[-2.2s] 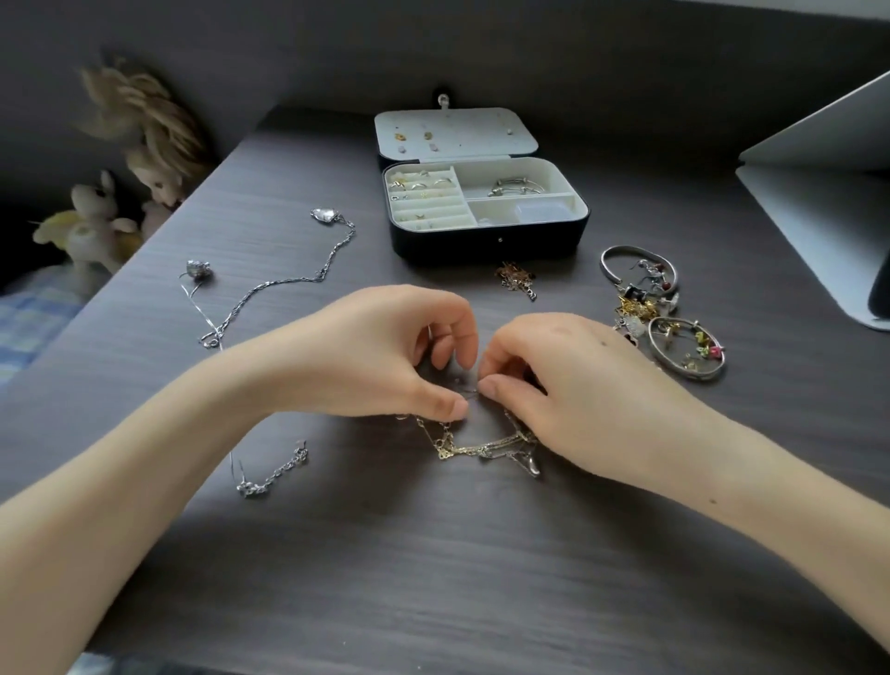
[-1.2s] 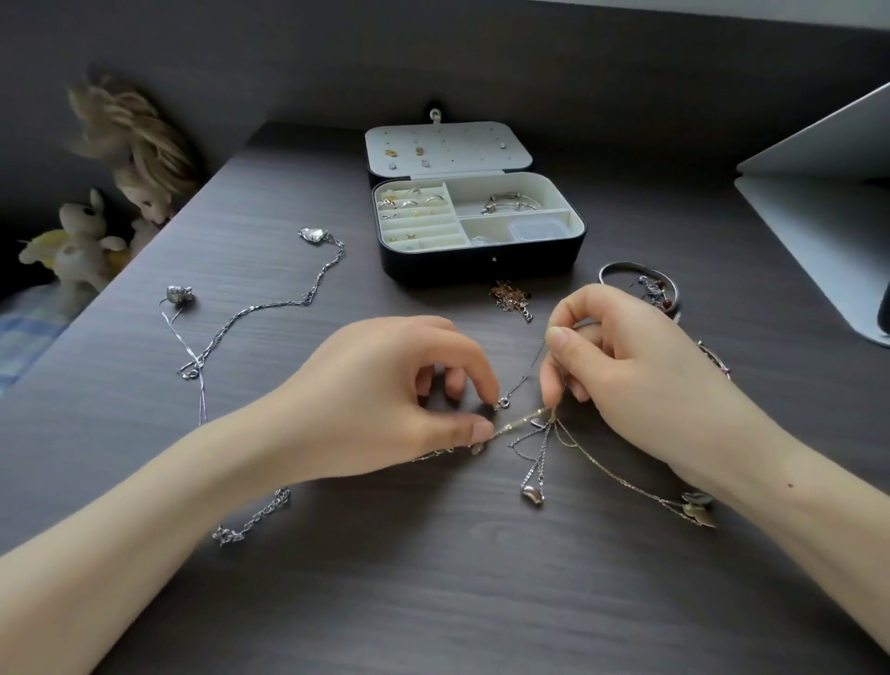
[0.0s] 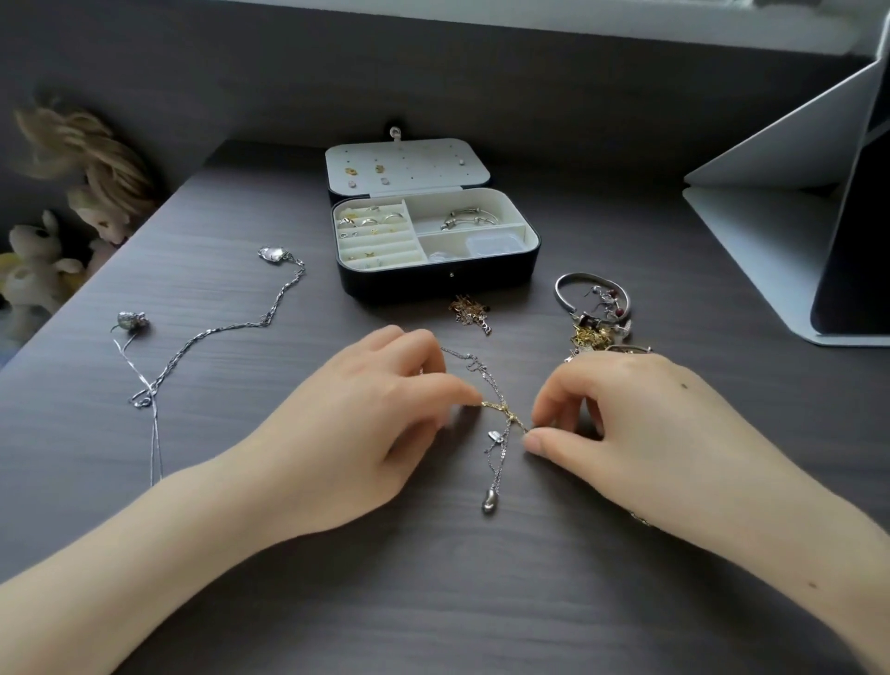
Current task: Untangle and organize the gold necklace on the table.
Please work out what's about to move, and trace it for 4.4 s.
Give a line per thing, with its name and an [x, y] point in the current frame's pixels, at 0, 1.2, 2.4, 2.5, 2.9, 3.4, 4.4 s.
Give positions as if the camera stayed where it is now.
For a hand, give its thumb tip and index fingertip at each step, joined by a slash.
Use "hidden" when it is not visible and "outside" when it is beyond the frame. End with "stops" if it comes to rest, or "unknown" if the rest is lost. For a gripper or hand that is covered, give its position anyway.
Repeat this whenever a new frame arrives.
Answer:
gold necklace with butterfly pendant: [512, 418] [486, 422] [505, 419] [506, 417] [521, 417] [506, 411] [516, 410]
silver chain with bean pendant: [502, 425] [498, 450] [492, 456] [492, 456] [494, 442] stops
left hand: [441, 406]/[471, 403] [514, 391]/[507, 404] [508, 391]/[497, 417] [515, 384]/[501, 417] [513, 412]/[501, 429] [496, 368]/[486, 395] [512, 410]/[518, 419]
right hand: [504, 416]/[525, 414] [511, 410]/[511, 420] [480, 413]/[493, 436] [501, 417]/[492, 434] [524, 422]/[512, 443] [484, 408]/[489, 429] [506, 408]/[494, 427]

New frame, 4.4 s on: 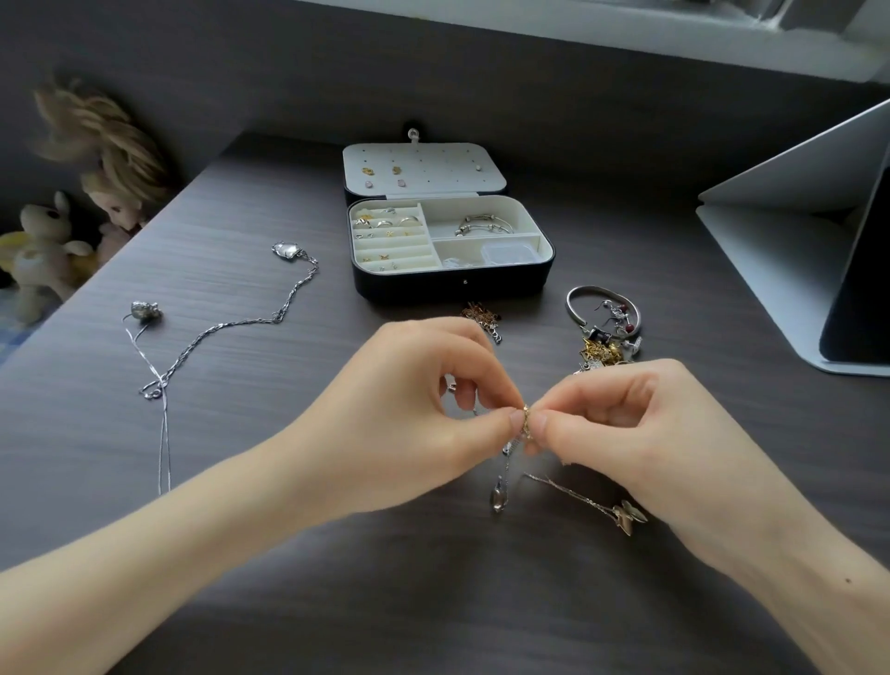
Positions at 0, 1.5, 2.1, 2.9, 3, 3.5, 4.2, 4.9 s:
gold necklace with butterfly pendant: [528, 425] [525, 419] [531, 414] [549, 474] [547, 474] [532, 408] [546, 394] [513, 463]
silver chain with bean pendant: [505, 457] [500, 483] [504, 478] [506, 455] [504, 459] [505, 444] [498, 436] [485, 448]
left hand: [523, 424]/[529, 433] [529, 422]/[519, 430] [527, 422]/[516, 432] [543, 415]/[530, 415] [543, 420]/[523, 429] [510, 405]/[514, 411] [490, 403]/[486, 394] [494, 390]/[497, 380]
right hand: [519, 422]/[506, 441] [536, 419]/[532, 444] [539, 425]/[520, 428] [530, 418]/[522, 430] [515, 419]/[518, 433] [564, 424]/[543, 434] [608, 435]/[604, 419] [508, 415]/[517, 436]

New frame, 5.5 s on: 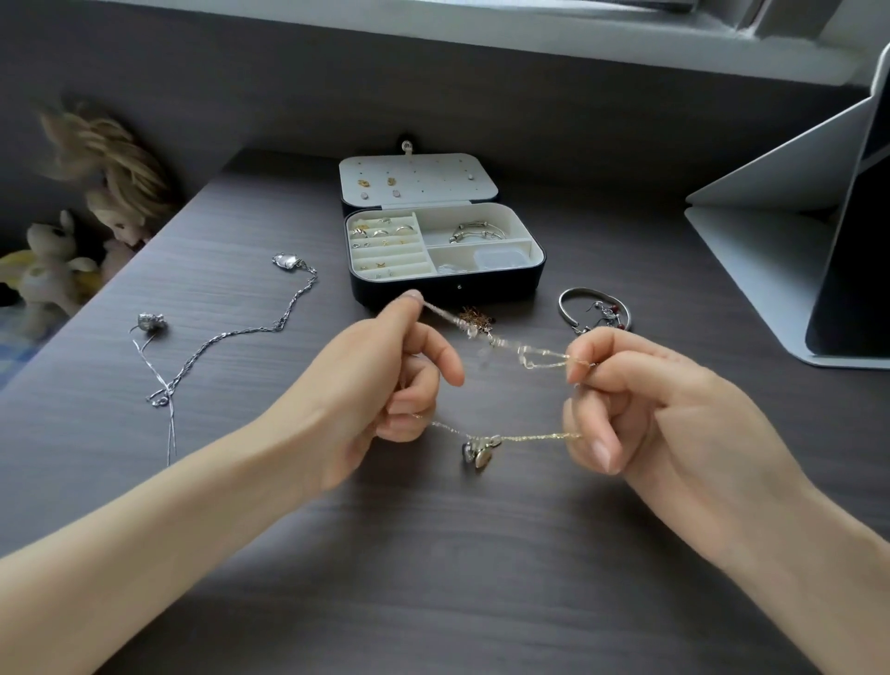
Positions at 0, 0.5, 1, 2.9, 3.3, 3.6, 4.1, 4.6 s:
gold necklace with butterfly pendant: [535, 437] [536, 415] [557, 352] [534, 516] [502, 494] [493, 486] [518, 482] [516, 476]
silver chain with bean pendant: [448, 430] [437, 394] [429, 370] hidden [411, 472] [411, 451] stops
left hand: [426, 292]/[453, 375] [385, 274]/[449, 337] [380, 230]/[450, 321] unknown
right hand: [581, 390]/[577, 388] [615, 364]/[579, 352] [691, 277]/[656, 267] [513, 435]/[521, 453] [473, 453]/[468, 451] [475, 435]/[477, 450] [514, 375]/[515, 389] [506, 389]/[510, 395]

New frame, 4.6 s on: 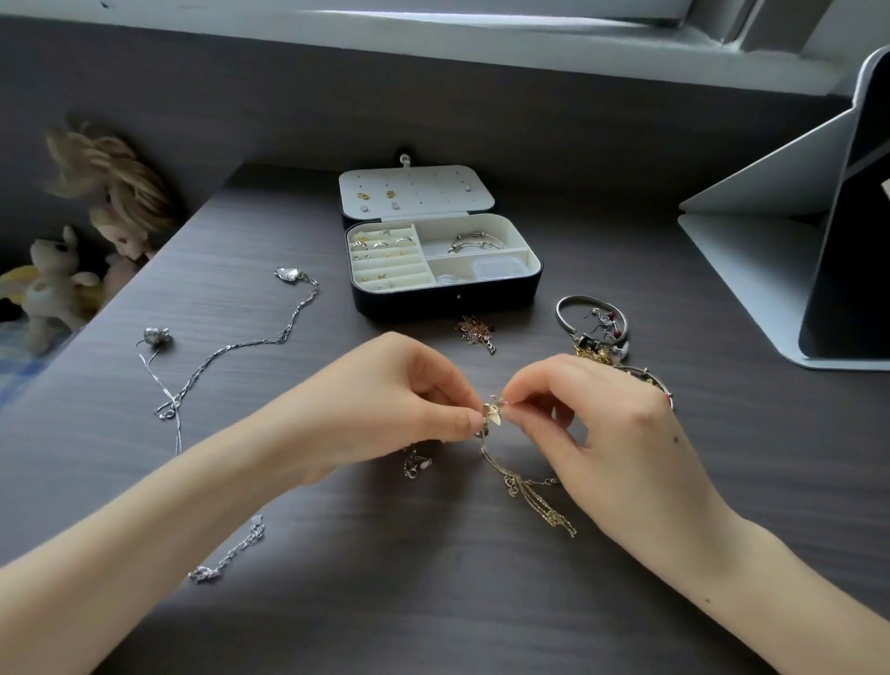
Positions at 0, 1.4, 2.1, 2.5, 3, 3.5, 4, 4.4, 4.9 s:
gold necklace with butterfly pendant: [517, 482] [510, 466] [469, 476] [494, 462] [505, 462] [508, 459] [510, 474] stops
silver chain with bean pendant: [416, 462] [484, 418] [415, 457] [412, 459] [417, 458] [422, 466] [402, 543] hidden [367, 439]
left hand: [489, 423]/[492, 428] [480, 418]/[484, 413] [475, 387]/[498, 394] [484, 392]/[518, 393] [472, 380]/[493, 396] [450, 383]/[466, 393] [486, 369]/[503, 361] [329, 340]/[318, 351] [287, 355]/[291, 359]
right hand: [506, 396]/[510, 402] [529, 372]/[527, 388] [474, 504]/[465, 501] [492, 430]/[504, 431] [520, 397]/[528, 417] [545, 435]/[558, 446] [471, 407]/[460, 379] [535, 277]/[522, 315] [479, 357]/[490, 359]

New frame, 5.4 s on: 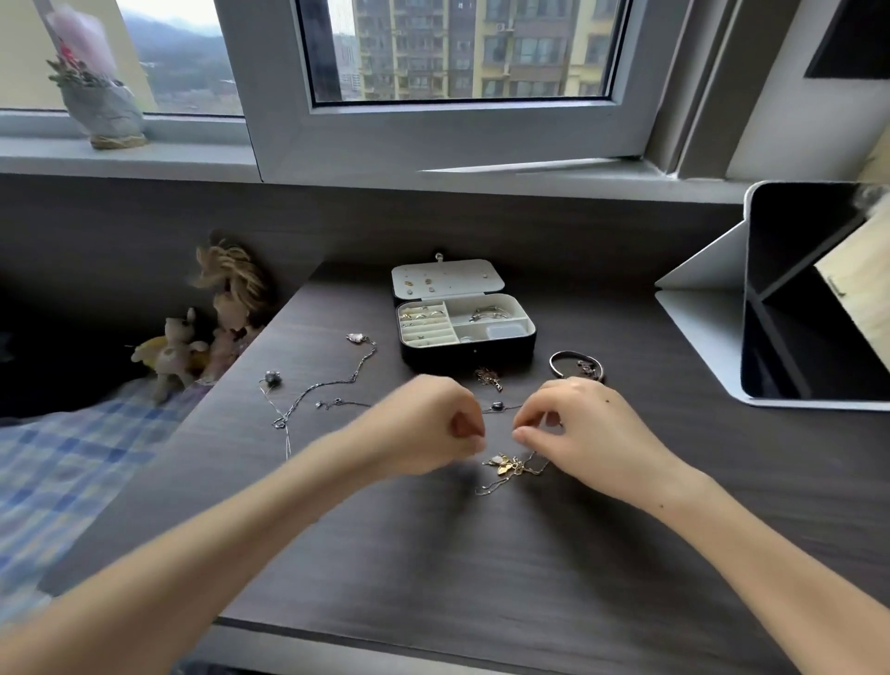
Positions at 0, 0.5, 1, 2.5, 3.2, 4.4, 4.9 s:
gold necklace with butterfly pendant: [510, 469] [513, 471] [545, 409] [481, 417] stops
tangled rose-gold necklace with charms: [488, 379] [488, 379] [488, 379] hidden [515, 330] [513, 519] [512, 506]
left hand: [483, 436]/[480, 434] [503, 457]/[504, 452] [553, 366]/[544, 361] [391, 390]/[401, 401] [551, 452]/[554, 453] [518, 522]/[498, 506] [479, 505]/[482, 507]
right hand: [510, 424]/[512, 429] [540, 442]/[544, 449] [555, 359]/[505, 414] [472, 360]/[492, 354] [512, 308]/[507, 330] [515, 525]/[519, 511] [526, 484]/[537, 486]

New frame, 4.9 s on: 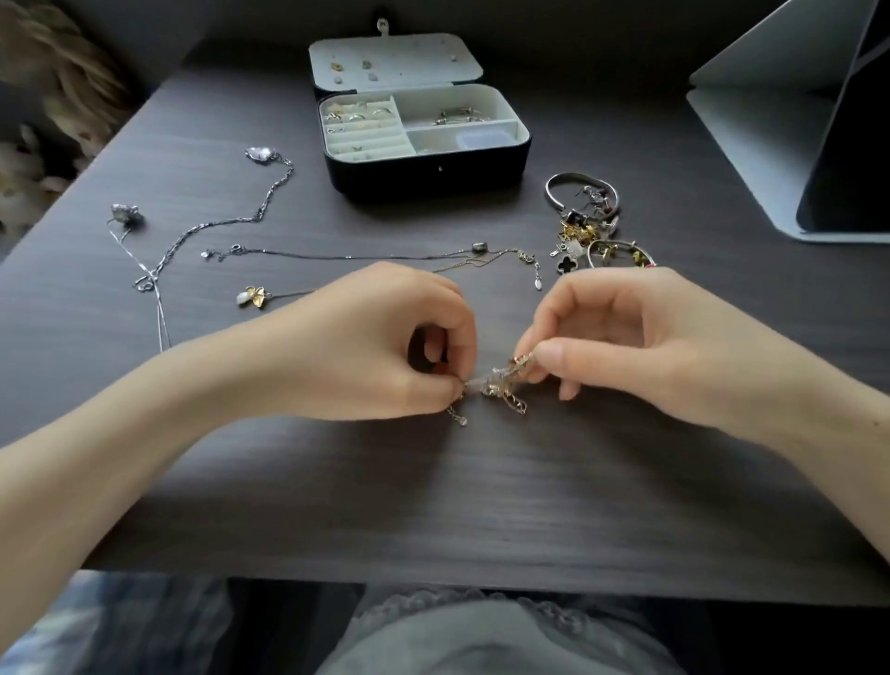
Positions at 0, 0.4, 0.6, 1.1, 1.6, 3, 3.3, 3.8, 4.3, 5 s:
tangled rose-gold necklace with charms: [496, 384] [507, 352] [507, 341] [522, 304] [505, 361] [478, 360] [486, 374] [489, 376] [543, 378] [524, 361]
left hand: [451, 388]/[455, 390] [439, 388]/[468, 384] [453, 364]/[455, 380] [476, 313]/[443, 326] [453, 313]/[423, 342] [431, 278]/[401, 318] [458, 298]/[431, 323] [470, 313]/[435, 336] [492, 379]/[516, 381] [480, 369]/[515, 403]
right hand: [520, 359]/[534, 361] [543, 324]/[545, 326] [538, 310]/[543, 323] [539, 262]/[539, 295] [553, 398]/[529, 351] [572, 420]/[525, 343] [576, 416]/[528, 357] [534, 404]/[548, 400] [556, 366]/[554, 356] [537, 310]/[523, 297]

